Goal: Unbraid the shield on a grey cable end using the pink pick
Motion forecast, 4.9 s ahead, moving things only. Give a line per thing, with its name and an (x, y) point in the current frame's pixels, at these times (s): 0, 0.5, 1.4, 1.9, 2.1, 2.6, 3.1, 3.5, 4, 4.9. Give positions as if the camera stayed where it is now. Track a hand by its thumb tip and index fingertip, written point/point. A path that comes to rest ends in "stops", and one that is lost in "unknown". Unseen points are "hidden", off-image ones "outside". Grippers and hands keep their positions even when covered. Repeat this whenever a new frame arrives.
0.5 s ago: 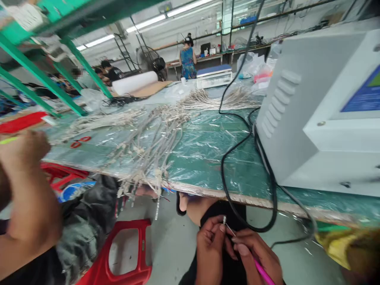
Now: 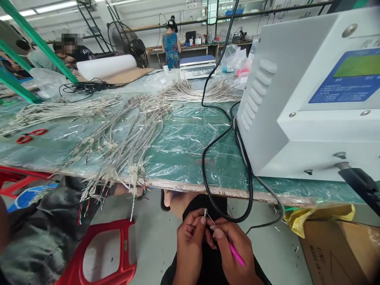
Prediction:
pink pick: (232, 248) (234, 253) (234, 253) (234, 253) (235, 255) (232, 244) (234, 252) stops
right hand: (218, 231)/(214, 241) (220, 235)/(216, 246) (220, 234)/(216, 246) (221, 234)/(216, 244) (222, 235)/(217, 247) (221, 231)/(214, 235) (221, 232)/(216, 244) (222, 235)/(217, 248) stops

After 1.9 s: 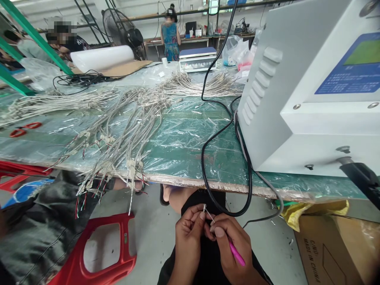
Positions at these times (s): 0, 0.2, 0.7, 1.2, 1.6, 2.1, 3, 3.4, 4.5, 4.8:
pink pick: (231, 245) (233, 248) (230, 237) (231, 245) (232, 248) (232, 248) (233, 247) (230, 243) (233, 238) (234, 244)
right hand: (219, 227)/(214, 237) (220, 229)/(214, 241) (219, 225)/(212, 228) (219, 226)/(214, 237) (220, 229)/(215, 241) (219, 229)/(214, 241) (220, 228)/(214, 241) (219, 225)/(213, 235) (222, 222)/(213, 227) (222, 228)/(215, 241)

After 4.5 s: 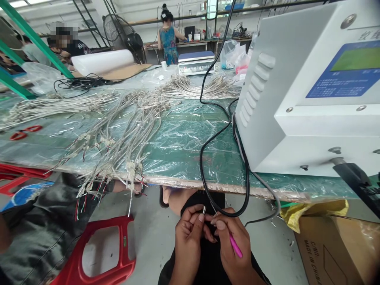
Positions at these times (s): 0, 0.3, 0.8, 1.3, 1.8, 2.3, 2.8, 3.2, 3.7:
pink pick: (231, 238) (232, 245) (229, 245) (240, 233) (234, 245) (233, 245) (235, 245) (233, 239) (225, 223)
right hand: (220, 223)/(212, 228) (221, 229)/(213, 242) (217, 229)/(210, 242) (227, 220)/(219, 221) (223, 228)/(213, 241) (221, 228)/(213, 243) (224, 226)/(215, 238) (221, 222)/(212, 227) (215, 213)/(211, 215)

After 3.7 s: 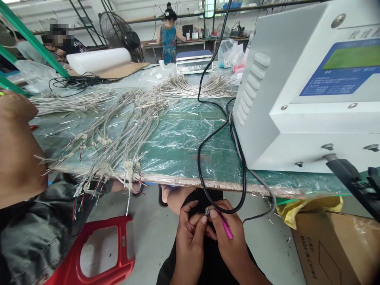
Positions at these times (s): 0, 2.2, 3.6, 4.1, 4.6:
grey shielded cable: (205, 215) hidden hidden hidden (205, 231)

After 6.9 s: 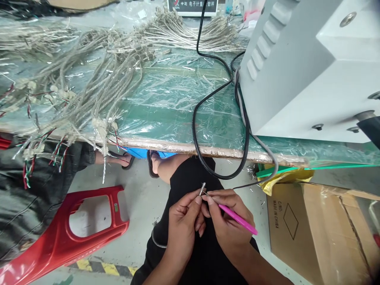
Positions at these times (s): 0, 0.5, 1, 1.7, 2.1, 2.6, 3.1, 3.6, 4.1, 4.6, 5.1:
pink pick: (232, 214) (230, 211) (239, 205) (234, 217) (233, 216) (241, 212) (235, 210) (238, 214) (236, 214) (245, 213) (233, 218)
left hand: (202, 196)/(206, 191) (203, 197)/(206, 190) (204, 199)/(207, 192) (206, 200)/(206, 192) (206, 200)/(207, 191) (206, 200)/(207, 192) (206, 200)/(208, 191) (207, 201)/(209, 193) (207, 201)/(209, 194) (207, 199)/(211, 202) (204, 196)/(208, 205)
right hand: (210, 199)/(210, 201) (210, 198)/(210, 198) (221, 194)/(218, 196) (214, 202)/(212, 206) (214, 200)/(211, 204) (222, 195)/(218, 199) (216, 198)/(213, 201) (217, 201)/(215, 205) (216, 200)/(212, 204) (219, 199)/(219, 202) (213, 203)/(210, 208)

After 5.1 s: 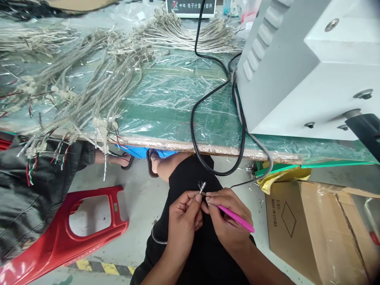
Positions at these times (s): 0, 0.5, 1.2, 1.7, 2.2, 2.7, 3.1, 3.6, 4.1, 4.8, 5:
pink pick: (230, 213) (231, 213) (228, 213) (231, 209) (232, 213) (229, 212) (235, 203) (229, 213) (228, 211) (242, 200) (235, 210)
left hand: (202, 193)/(206, 202) (202, 194)/(207, 199) (201, 193)/(206, 201) (208, 200)/(212, 204) (203, 196)/(207, 190) (203, 195)/(206, 190) (202, 196)/(207, 190) (201, 195)/(206, 191) (203, 196)/(207, 191) (207, 196)/(212, 193) (202, 195)/(207, 192)
right hand: (211, 200)/(208, 203) (213, 196)/(208, 199) (210, 199)/(206, 204) (215, 195)/(211, 195) (210, 199)/(209, 202) (210, 198)/(206, 200) (216, 192)/(212, 194) (209, 199)/(205, 203) (208, 197)/(204, 200) (221, 187)/(219, 190) (214, 194)/(213, 198)

